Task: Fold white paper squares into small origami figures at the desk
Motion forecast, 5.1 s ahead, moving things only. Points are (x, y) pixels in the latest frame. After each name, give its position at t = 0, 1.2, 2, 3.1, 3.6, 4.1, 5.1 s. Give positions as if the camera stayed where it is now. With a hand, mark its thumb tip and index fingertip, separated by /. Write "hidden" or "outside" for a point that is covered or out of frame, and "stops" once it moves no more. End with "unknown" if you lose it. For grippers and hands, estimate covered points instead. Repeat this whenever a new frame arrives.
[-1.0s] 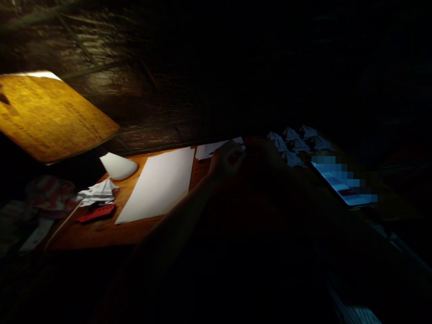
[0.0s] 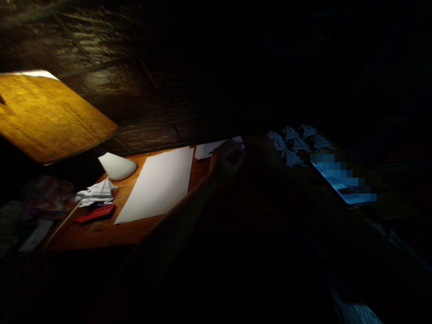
left hand: (242, 155)/(243, 156) (244, 152)/(242, 156) (243, 154)/(241, 144) (238, 146)/(236, 149) (242, 149)/(240, 152) (237, 146)/(236, 153) (242, 151)/(239, 165)
right hand: (245, 156)/(247, 156) (245, 155)/(247, 155) (242, 151)/(249, 152) (242, 149)/(248, 149) (241, 151)/(253, 152) (242, 145)/(249, 151) (238, 150)/(248, 155)

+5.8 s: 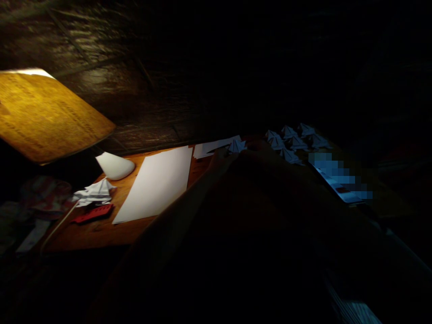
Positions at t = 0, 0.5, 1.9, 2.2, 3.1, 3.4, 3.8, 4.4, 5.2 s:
small white origami figure: (237, 145) (236, 144) (239, 143) (238, 143) (239, 148) (241, 150) (241, 150) (241, 152) (241, 157)
left hand: (239, 153)/(237, 158) (238, 151)/(235, 159) (240, 147)/(238, 156) (238, 146)/(237, 155) (236, 144)/(237, 160) (237, 147)/(239, 150) (238, 148)/(237, 153) (239, 154)/(237, 146) (239, 156)/(235, 150)

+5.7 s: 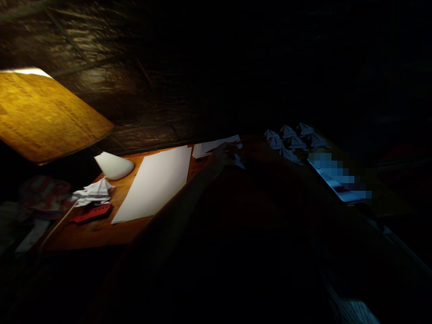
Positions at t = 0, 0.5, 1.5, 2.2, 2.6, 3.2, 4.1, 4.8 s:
small white origami figure: (238, 161) (238, 166) (238, 157) (238, 157) (236, 159) (236, 161) (232, 155) (231, 154)
left hand: (237, 164)/(236, 149) (228, 153)/(229, 151) (238, 157)/(235, 159) (239, 158)/(240, 154) (238, 158)/(236, 157) (240, 160)/(237, 159) (228, 148)/(226, 150) (227, 147)/(224, 149)
right hand: (242, 156)/(241, 156) (250, 152)/(245, 153) (243, 156)/(243, 156) (243, 154)/(244, 150) (241, 156)/(243, 153) (244, 157)/(243, 155) (237, 165)/(236, 166) (236, 162)/(236, 162)

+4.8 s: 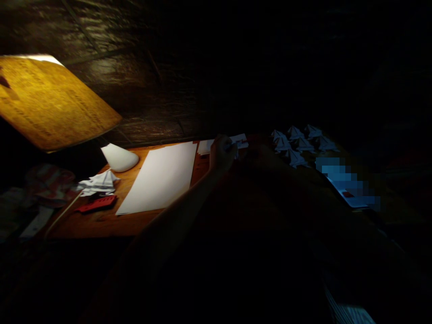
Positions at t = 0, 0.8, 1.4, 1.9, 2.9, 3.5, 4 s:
small white origami figure: (238, 152) (240, 145) (241, 147) (241, 147) (241, 174) stops
left hand: (234, 145)/(231, 147) (241, 144)/(235, 145) (243, 145)/(238, 147) (242, 146)/(237, 146) (248, 161)/(244, 162) (231, 144)/(231, 151) (231, 146)/(231, 152)
right hand: (242, 161)/(242, 161) (250, 145)/(249, 144) (252, 144)/(252, 144) (253, 144)/(253, 145) (256, 144)/(255, 146) (244, 158)/(246, 158) (245, 167)/(244, 160)

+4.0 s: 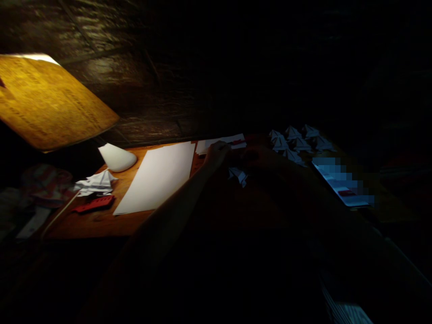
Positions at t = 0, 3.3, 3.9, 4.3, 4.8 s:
left hand: (229, 146)/(229, 151) (243, 158)/(245, 160) (232, 153)/(235, 156) (233, 157)/(235, 159) (200, 153)/(181, 144)
right hand: (243, 166)/(241, 160) (273, 129)/(273, 130) (239, 157)/(236, 156) (238, 160)/(235, 157) (236, 158)/(236, 160)

